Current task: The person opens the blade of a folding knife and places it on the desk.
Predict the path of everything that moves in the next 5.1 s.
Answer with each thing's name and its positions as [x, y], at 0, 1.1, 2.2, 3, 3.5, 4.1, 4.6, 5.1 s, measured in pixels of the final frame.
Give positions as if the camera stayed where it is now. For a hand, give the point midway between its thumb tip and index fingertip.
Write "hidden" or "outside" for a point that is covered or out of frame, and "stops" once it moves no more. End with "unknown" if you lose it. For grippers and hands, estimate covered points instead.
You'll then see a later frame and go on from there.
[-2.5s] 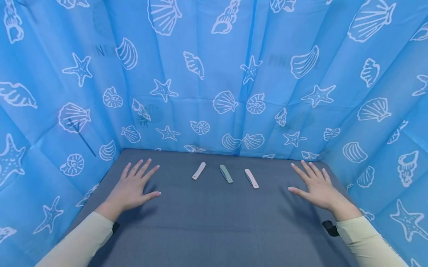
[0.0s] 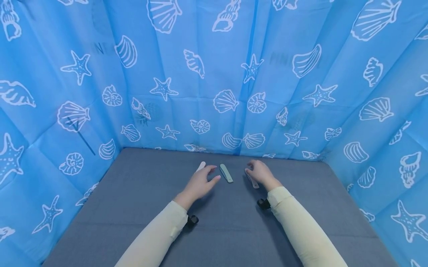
pink folding knife: [253, 179] [251, 184] [242, 187] [238, 192] [237, 189] [235, 181] [234, 185] [234, 190]
left hand: [222, 171] [236, 174] [244, 181] [241, 186] [238, 182] [224, 172] [222, 176] [220, 182]
right hand: [251, 167] [255, 177] [247, 176] [243, 180] [246, 177] [250, 175] [249, 177] [246, 182]

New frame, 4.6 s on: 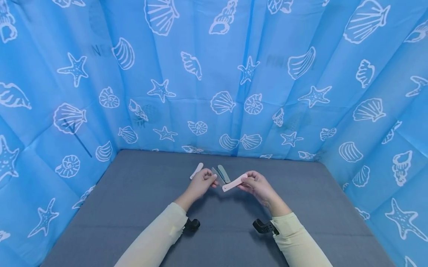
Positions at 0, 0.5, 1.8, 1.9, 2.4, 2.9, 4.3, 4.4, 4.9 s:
pink folding knife: [232, 185] [232, 191] [233, 188] [233, 187] [235, 177] [234, 176] [240, 189] [242, 189] [253, 196]
left hand: [219, 176] [218, 183] [216, 181] [216, 179] [214, 174] [213, 175] [219, 188] [220, 187] [217, 180]
right hand: [247, 178] [244, 182] [249, 182] [249, 181] [252, 175] [251, 175] [259, 188] [260, 189] [270, 196]

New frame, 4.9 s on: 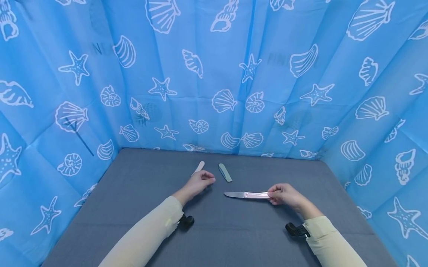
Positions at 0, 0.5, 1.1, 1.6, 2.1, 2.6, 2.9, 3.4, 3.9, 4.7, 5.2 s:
green folding knife: [225, 173] [225, 173] [225, 173] [226, 172] [223, 175] [224, 177] [224, 178] [226, 177] [226, 177] [227, 182] [224, 188]
left hand: [219, 178] [220, 172] [226, 171] [228, 172] [226, 177] [226, 184] [225, 185] [228, 183] [230, 180] [232, 183] [228, 181]
right hand: [271, 195] [274, 197] [276, 199] [278, 200] [278, 196] [271, 189] [263, 185] [250, 176] [242, 169] [235, 169] [230, 173]

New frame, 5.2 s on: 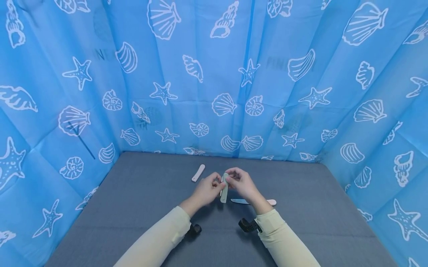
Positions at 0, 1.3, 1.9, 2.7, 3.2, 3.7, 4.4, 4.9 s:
green folding knife: [224, 190] [222, 191] [222, 186] [223, 183] [223, 189] [224, 189] [224, 183] [225, 172]
left hand: [228, 183] [222, 185] [214, 180] [208, 177] [209, 183] [210, 186] [206, 180] [206, 172]
right hand: [230, 175] [229, 178] [234, 174] [237, 173] [234, 178] [235, 179] [238, 175] [242, 168]

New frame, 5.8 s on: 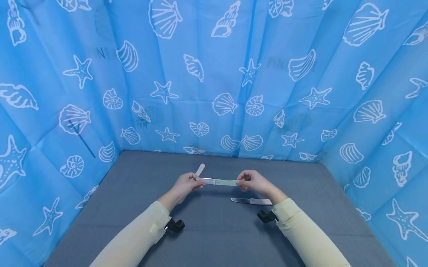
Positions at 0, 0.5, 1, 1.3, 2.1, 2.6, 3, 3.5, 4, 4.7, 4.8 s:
pink folding knife: [200, 170] [200, 170] [200, 170] [200, 170] [200, 170] [200, 170] [199, 171] [200, 172] [199, 171] [208, 169] [210, 170]
left hand: [206, 181] [207, 185] [204, 185] [201, 182] [200, 171] [202, 172] [200, 173] [201, 175] [200, 174] [208, 174] [210, 175]
right hand: [242, 182] [242, 185] [243, 186] [243, 188] [243, 189] [243, 189] [244, 189] [245, 187] [242, 184] [231, 171] [229, 169]

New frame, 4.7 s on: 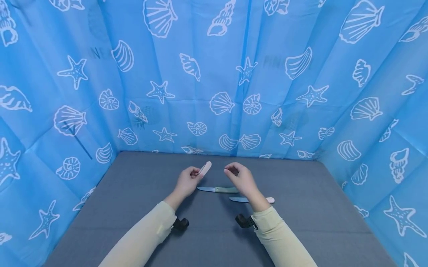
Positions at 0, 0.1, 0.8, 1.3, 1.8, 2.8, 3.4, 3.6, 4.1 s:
pink folding knife: [205, 169] [206, 170] [210, 179] [210, 188] [209, 195] [213, 190] [215, 183] [215, 181] [215, 185]
left hand: [206, 173] [208, 174] [214, 181] [215, 187] [213, 193] [207, 185] [199, 178] [198, 177] [200, 181]
right hand: [229, 170] [227, 168] [219, 169] [217, 175] [215, 181] [225, 177] [231, 176] [232, 175] [230, 178]

